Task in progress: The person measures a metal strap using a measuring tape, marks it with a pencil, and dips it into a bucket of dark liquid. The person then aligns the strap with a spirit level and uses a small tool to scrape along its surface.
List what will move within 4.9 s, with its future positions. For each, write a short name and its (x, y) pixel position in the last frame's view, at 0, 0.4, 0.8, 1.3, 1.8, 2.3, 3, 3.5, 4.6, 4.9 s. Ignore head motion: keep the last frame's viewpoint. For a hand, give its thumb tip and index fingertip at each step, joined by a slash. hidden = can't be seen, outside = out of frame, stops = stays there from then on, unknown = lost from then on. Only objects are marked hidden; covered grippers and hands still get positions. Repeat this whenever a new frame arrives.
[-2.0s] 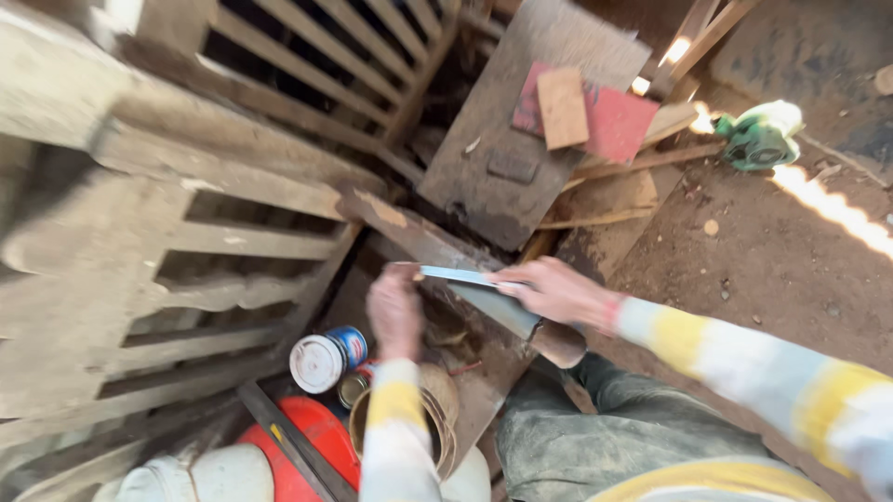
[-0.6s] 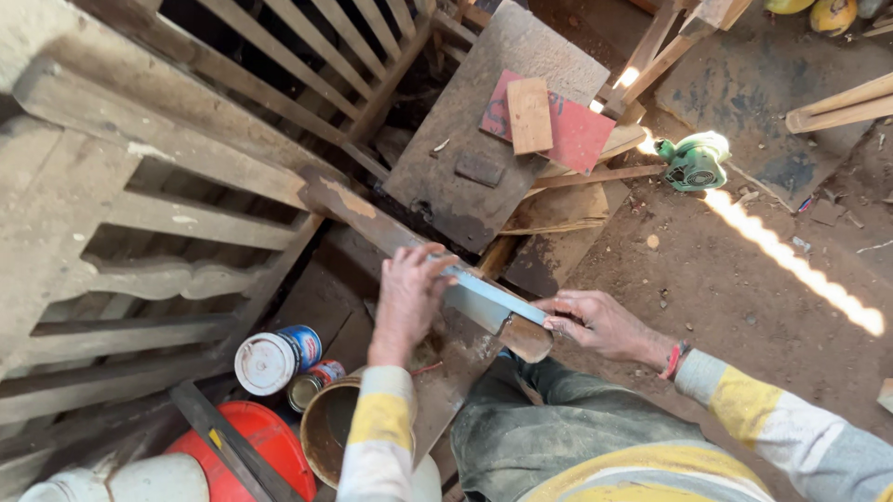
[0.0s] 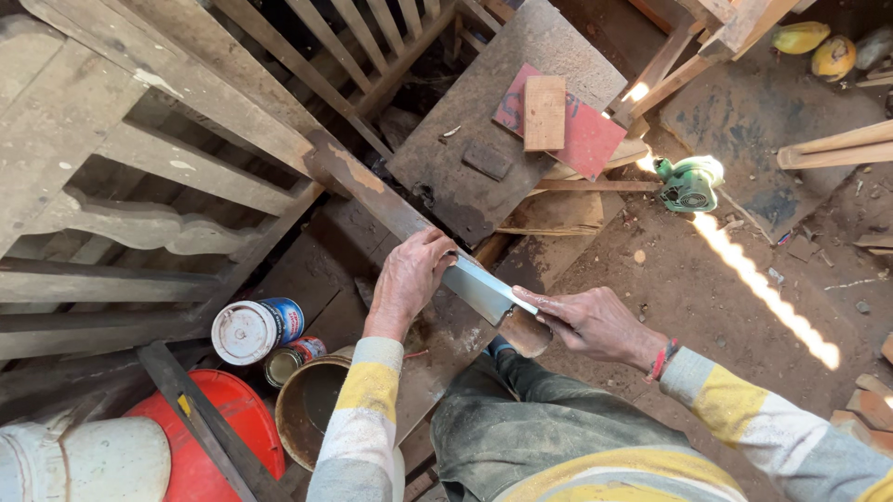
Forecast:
long flat metal strap (blade) with yellow markings on one side: (495, 284) (497, 285) (497, 282) (470, 280) (494, 301) (537, 331) (490, 302) (525, 328) (509, 327) (433, 262)
left hand: (453, 259)/(453, 245) (457, 262)/(453, 247) (456, 259)/(454, 244) (423, 249)/(432, 254) (434, 261)/(446, 272) (477, 284)/(483, 284) (427, 259)/(437, 263) (462, 272)/(465, 280) (451, 294)/(461, 283) (390, 235)/(395, 221)
right hand: (547, 324)/(514, 287) (551, 321)/(512, 285) (549, 320)/(511, 283) (531, 323)/(496, 283) (548, 352)/(516, 312) (587, 384)/(543, 329) (549, 354)/(508, 307) (575, 375)/(531, 321) (561, 377)/(527, 331) (481, 306)/(448, 267)

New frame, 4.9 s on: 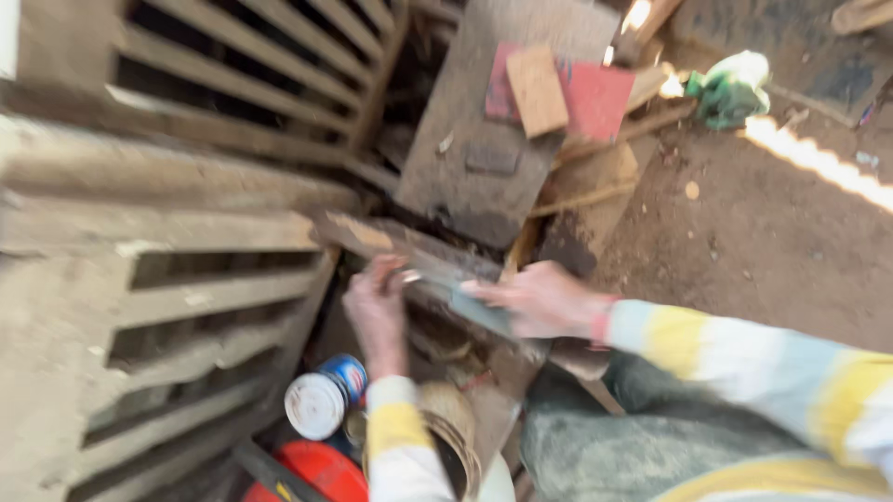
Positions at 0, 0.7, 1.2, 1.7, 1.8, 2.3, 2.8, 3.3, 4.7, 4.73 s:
long flat metal strap (blade) with yellow markings on one side: (460, 287) (441, 284) (434, 258) (450, 282) (464, 287) (527, 325) (515, 315) (510, 311) (456, 287) (461, 292)
left hand: (408, 275)/(408, 259) (392, 265)/(391, 252) (370, 238)/(381, 231) (449, 281)/(439, 265) (464, 282)/(456, 266) (542, 325)/(553, 307) (462, 332)/(458, 309) (461, 318)/(453, 302) (390, 291)/(398, 283) (392, 296)/(402, 286)
right hand: (524, 315)/(479, 287) (499, 310)/(456, 283) (510, 290)/(466, 262) (488, 323)/(470, 279) (503, 329)/(487, 281) (609, 356)/(571, 311) (588, 344)/(550, 308) (580, 338)/(547, 316) (504, 305)/(484, 293) (509, 308)/(489, 296)

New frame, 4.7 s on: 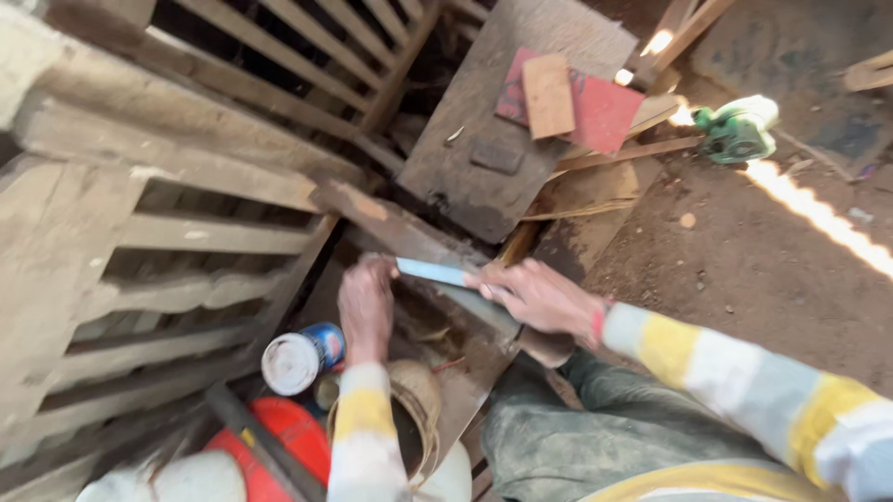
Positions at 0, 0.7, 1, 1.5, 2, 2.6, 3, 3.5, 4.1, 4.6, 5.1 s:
long flat metal strap (blade) with yellow markings on one side: (449, 276) (508, 326) (446, 274) (492, 287) (497, 294) (559, 332) (545, 325) (546, 325) (507, 326) (489, 309) (473, 291)
left hand: (383, 271)/(394, 263) (443, 340)/(444, 316) (374, 267)/(388, 262) (463, 292)/(406, 265) (512, 297)/(422, 266) (592, 345)/(488, 306) (574, 332)/(478, 297) (576, 333)/(477, 294) (526, 329)/(436, 300) (507, 311)/(419, 284) (484, 290)/(397, 258)
right hand: (494, 298)/(476, 284) (591, 359)/(564, 338) (495, 291)/(485, 280) (567, 296)/(527, 291) (562, 322)/(531, 290) (632, 371)/(592, 340) (620, 372)/(587, 337) (612, 369)/(585, 339) (574, 361)/(543, 333) (572, 342)/(532, 317) (546, 319)/(507, 297)

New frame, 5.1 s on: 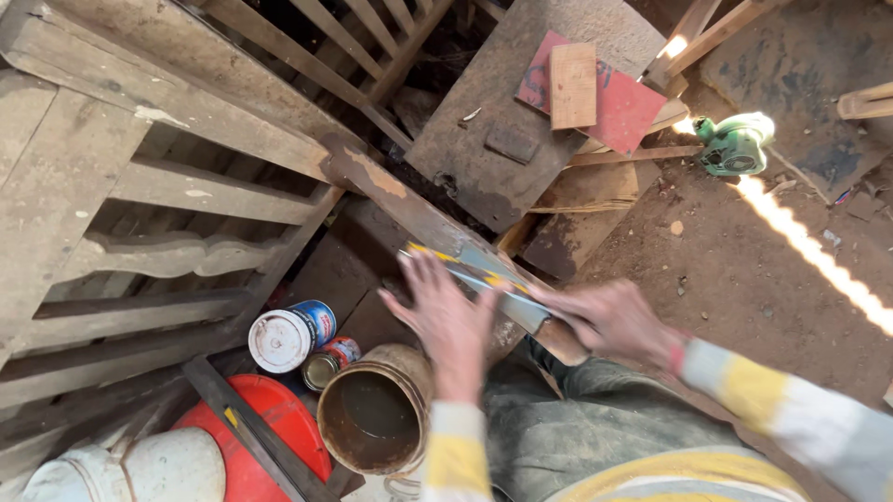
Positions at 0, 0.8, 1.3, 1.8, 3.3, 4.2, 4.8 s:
long flat metal strap (blade) with yellow markings on one side: (488, 280) (562, 317) (513, 299) (419, 260) (540, 300) (540, 316) (528, 301)
left hand: (499, 280)/(414, 244) (590, 329)/(496, 283) (532, 305)/(445, 269) (443, 240)/(417, 225) (519, 298)/(459, 272) (556, 310)/(471, 274) (546, 301)/(456, 270)
right hand: (559, 311)/(523, 288) (638, 367)/(610, 337) (582, 340)/(556, 312) (484, 267)/(457, 239) (605, 334)/(573, 305) (612, 355)/(583, 331) (605, 340)/(576, 320)

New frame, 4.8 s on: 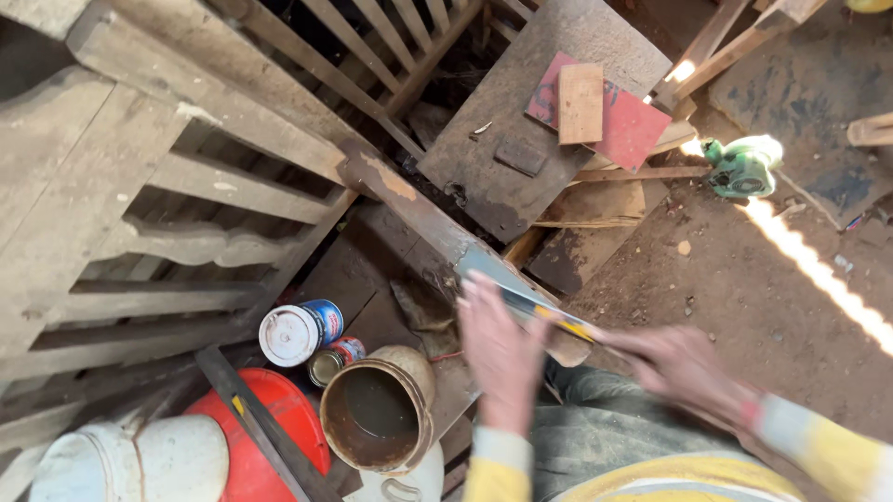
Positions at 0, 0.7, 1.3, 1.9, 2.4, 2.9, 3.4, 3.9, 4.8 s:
long flat metal strap (blade) with yellow markings on one side: (547, 314) (476, 267) (445, 259) (337, 431) outside outside (335, 495) (331, 482) (323, 458)
left hand: (565, 315)/(479, 279) (471, 262)/(392, 237) (404, 248)/(349, 232) (228, 464)/(237, 428) outside outside outside outside (349, 465)/(320, 457)
right hand: (620, 357)/(593, 335) (531, 287)/(502, 270) (497, 277)/(465, 253) (412, 411)/(372, 405) outside outside (367, 421)/(363, 431) (344, 388)/(343, 400) (287, 452)/(312, 449)

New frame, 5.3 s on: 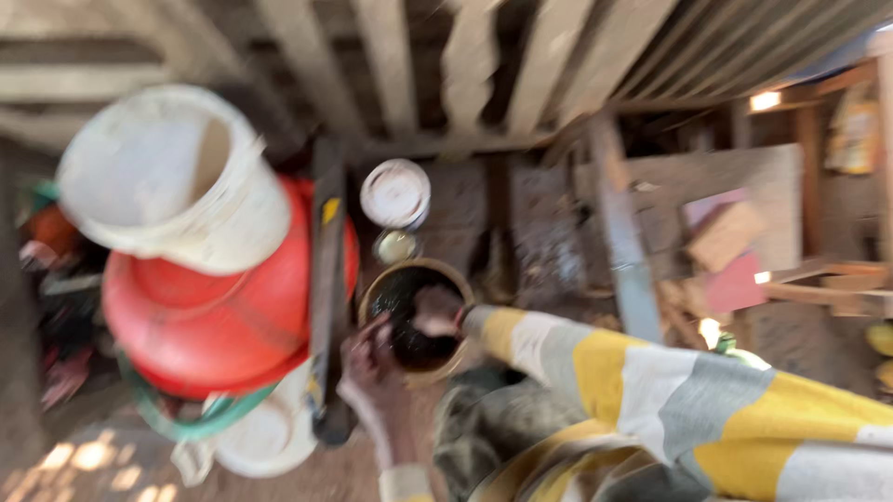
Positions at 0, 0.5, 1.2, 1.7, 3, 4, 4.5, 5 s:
long flat metal strap (blade) with yellow markings on one side: (410, 296) (402, 288) (425, 320) (422, 307) (390, 179) (433, 157) (440, 172) (430, 170)
left hand: (380, 330)/(377, 322) (385, 309)/(381, 293) (431, 320)/(425, 315) (434, 322)/(425, 312) (219, 280)/(231, 270) (261, 262)/(275, 243) (267, 280)/(287, 251) (226, 250)/(258, 233)
right hand: (418, 316)/(424, 313) (409, 255)/(415, 275) (440, 319)/(427, 309) (428, 299)/(426, 287) (579, 86)/(561, 95) (641, 54)/(622, 68) (648, 58)/(625, 84) (648, 76)/(598, 96)

